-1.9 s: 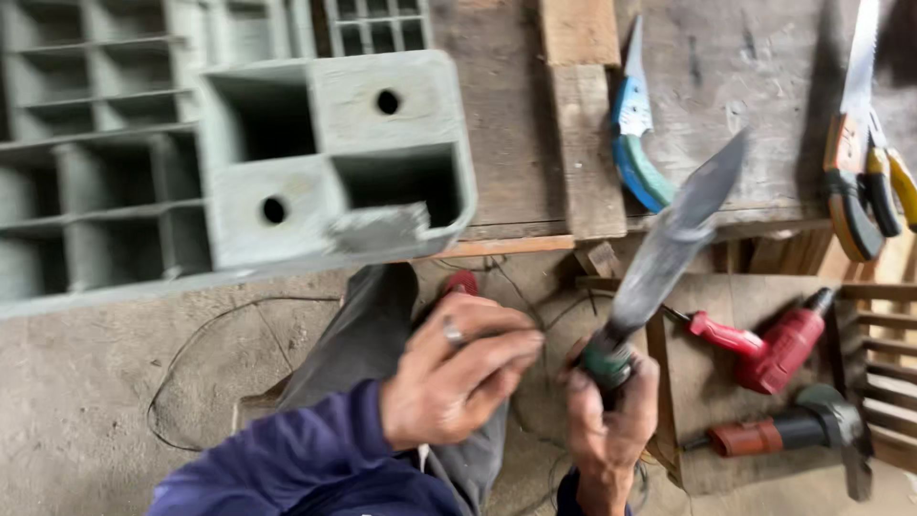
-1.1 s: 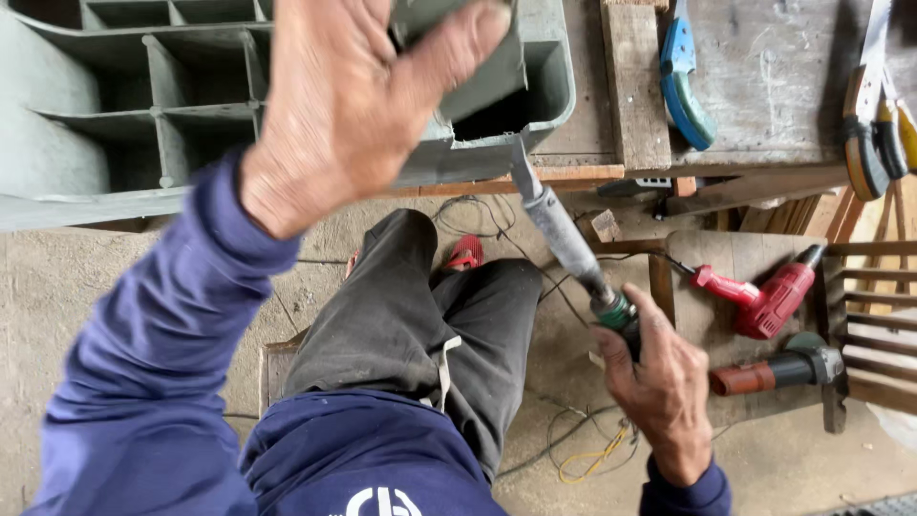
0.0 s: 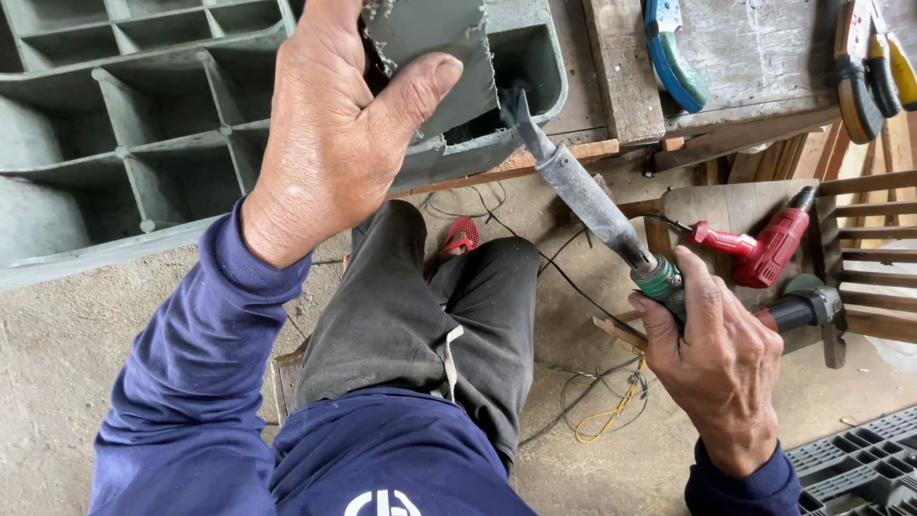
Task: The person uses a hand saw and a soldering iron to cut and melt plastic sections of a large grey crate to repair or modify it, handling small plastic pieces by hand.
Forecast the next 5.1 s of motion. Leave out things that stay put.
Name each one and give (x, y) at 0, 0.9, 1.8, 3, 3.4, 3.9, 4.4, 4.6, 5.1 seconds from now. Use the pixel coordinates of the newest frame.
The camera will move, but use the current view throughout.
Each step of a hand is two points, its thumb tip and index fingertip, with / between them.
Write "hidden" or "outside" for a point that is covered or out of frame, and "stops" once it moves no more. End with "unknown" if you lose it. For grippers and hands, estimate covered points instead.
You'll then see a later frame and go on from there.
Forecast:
soldering iron with green handle: (616, 234) (615, 230) (612, 222) (512, 260) (532, 239) (524, 248) (522, 247) (536, 239) (545, 235)
flat grey plastic piece: (434, 60) (475, 72) (468, 67) (465, 88) stops
left hand: (445, 73)/outside (467, 97)/(468, 16) (471, 82)/(465, 8) (474, 17)/(502, 14) (473, 12)/(499, 13) (473, 1)/(501, 8) outside/(497, 3) (469, 2)/(494, 7) (469, 10)/(495, 15)
right hand: (635, 293)/(682, 250) (637, 295)/(685, 253) (623, 304)/(643, 267) (507, 331)/(556, 278) (510, 320)/(557, 266) (509, 320)/(555, 267) (514, 319)/(562, 265) (518, 313)/(567, 259) (527, 308)/(576, 253)

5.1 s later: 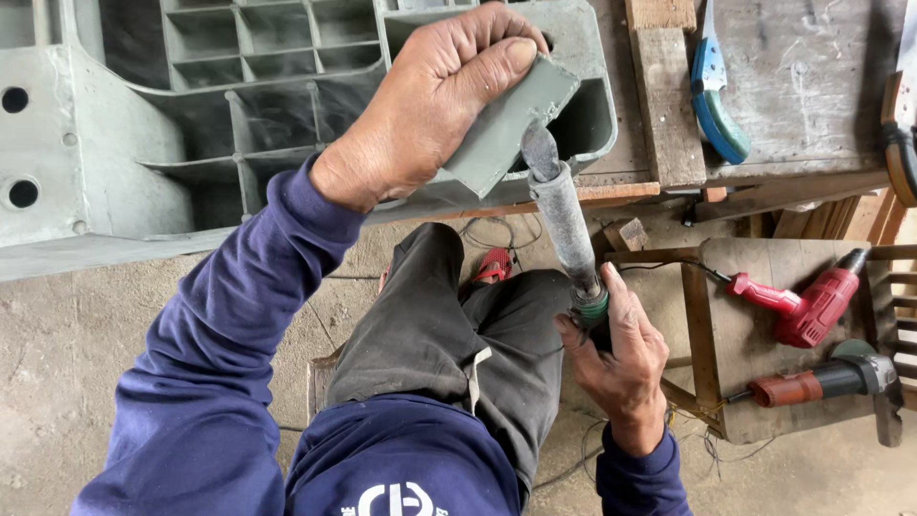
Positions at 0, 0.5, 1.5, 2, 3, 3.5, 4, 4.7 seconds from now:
soldering iron with green handle: (576, 255) (576, 252) (621, 259) (585, 276) (585, 290) (575, 316) (566, 306) (573, 308)
flat grey plastic piece: (512, 122) (509, 122) (509, 78) (546, 56) (532, 88) (530, 38) (525, 46) (526, 52)
left hand: (524, 60)/(543, 64) (522, 58)/(538, 69) (513, 51)/(497, 12) (515, 73)/(511, 57) (515, 113)/(508, 95) (503, 14)/(490, 55) (490, 28)/(475, 73) (492, 41)/(486, 56)
right hand: (556, 324)/(605, 271) (558, 320)/(608, 267) (579, 335)/(621, 279) (572, 377)/(550, 312) (618, 375)/(542, 332) (621, 395)/(562, 346) (614, 381)/(574, 344) (625, 380)/(587, 341)

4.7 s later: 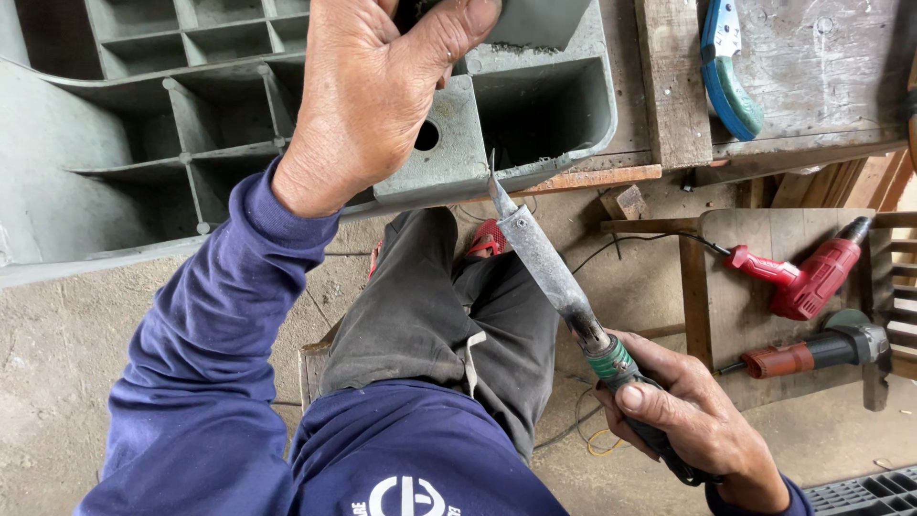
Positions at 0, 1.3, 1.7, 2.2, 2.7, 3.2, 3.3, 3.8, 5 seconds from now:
soldering iron with green handle: (573, 308) (579, 309) (603, 322) (635, 306) (637, 311) (637, 315) (644, 314) (645, 317) (796, 312)
flat grey plastic piece: (533, 20) (533, 24) (536, 18) (545, 40) (545, 45) (555, 48) (552, 51) stops
left hand: (489, 5)/(482, 24) (487, 2)/(477, 36) (485, 4)/(482, 30) (493, 27)/(495, 38) (498, 26)/(491, 51) (495, 38)/(498, 50) (497, 36)/(499, 53) (495, 38)/(496, 53) (506, 42)/(501, 53)
right hand: (625, 393)/(585, 341) (638, 390)/(590, 348) (648, 412)/(607, 363) (685, 386)/(641, 344) (693, 397)/(646, 346) (690, 400)/(650, 346) (692, 400)/(653, 346) (695, 401)/(662, 342) (783, 445)/(726, 359)

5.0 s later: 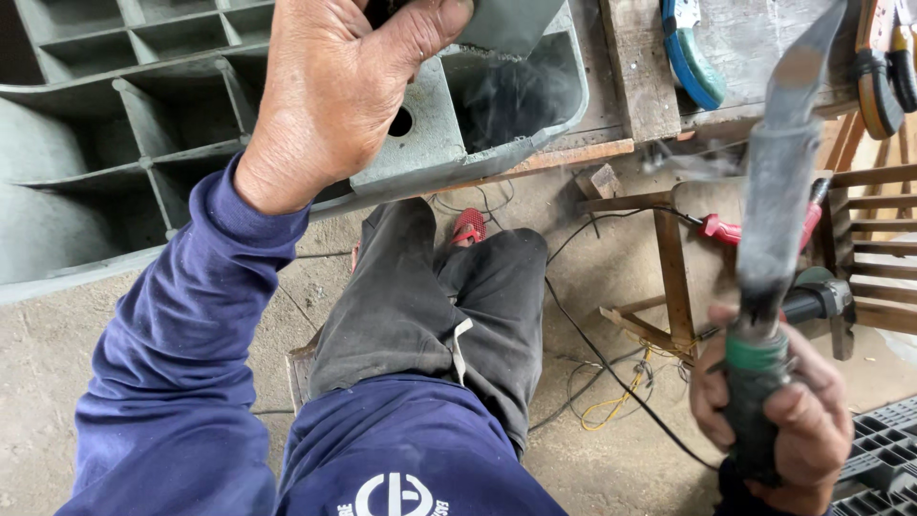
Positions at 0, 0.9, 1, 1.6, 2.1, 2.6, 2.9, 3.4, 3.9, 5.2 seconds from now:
soldering iron with green handle: (765, 265) (554, 298) (550, 301) (500, 287) (502, 289) (513, 291) (524, 289) (515, 290) (539, 280) (543, 280)
flat grey plastic piece: (504, 24) (540, 55) (551, 55) (503, 41) (518, 61) (508, 66) (500, 67) (513, 70) (521, 62) (530, 75)
left hand: (455, 9)/(452, 22) (495, 64)/(507, 46) (497, 63)/(507, 44) (463, 24)/(453, 40) (490, 50)/(488, 43) (478, 67)/(477, 51) (473, 71)/(482, 49) (485, 72)/(489, 44) (489, 64)/(498, 41) (503, 80)/(518, 48)
right hand: (761, 394)/(703, 318) (616, 368)/(558, 328) (610, 369)/(543, 338) (533, 365)/(495, 335) (528, 352)/(496, 335) (540, 352)/(517, 348) (557, 352)/(544, 360) (551, 353)/(538, 360) (566, 345)/(545, 347) (565, 345)/(539, 338)

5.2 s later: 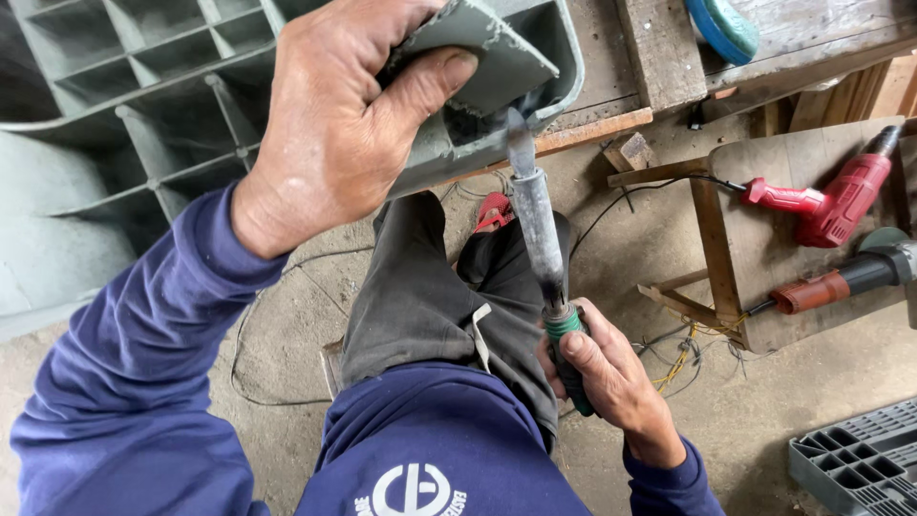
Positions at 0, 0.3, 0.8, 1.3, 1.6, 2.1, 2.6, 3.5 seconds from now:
soldering iron with green handle: (547, 268) (569, 283) (568, 285) (570, 284) (580, 280) (587, 274) (583, 269) (575, 272)
flat grey plastic piece: (484, 54) (499, 85) (515, 104) (539, 98) (529, 113) (563, 135) (542, 108) (548, 103)
left hand: (457, 64)/(468, 28) (489, 86)/(499, 39) (516, 97)/(506, 64) (522, 106)/(547, 54) (547, 159)/(554, 79) (525, 152)/(556, 96) (533, 134)/(526, 81) (537, 133)/(521, 91)
right hand: (572, 333)/(550, 328) (560, 359)/(542, 343) (554, 358)/(539, 337) (554, 352)/(539, 333) (564, 346)/(544, 329) (570, 342)/(548, 325) (565, 337)/(544, 320) (561, 338)/(540, 323)

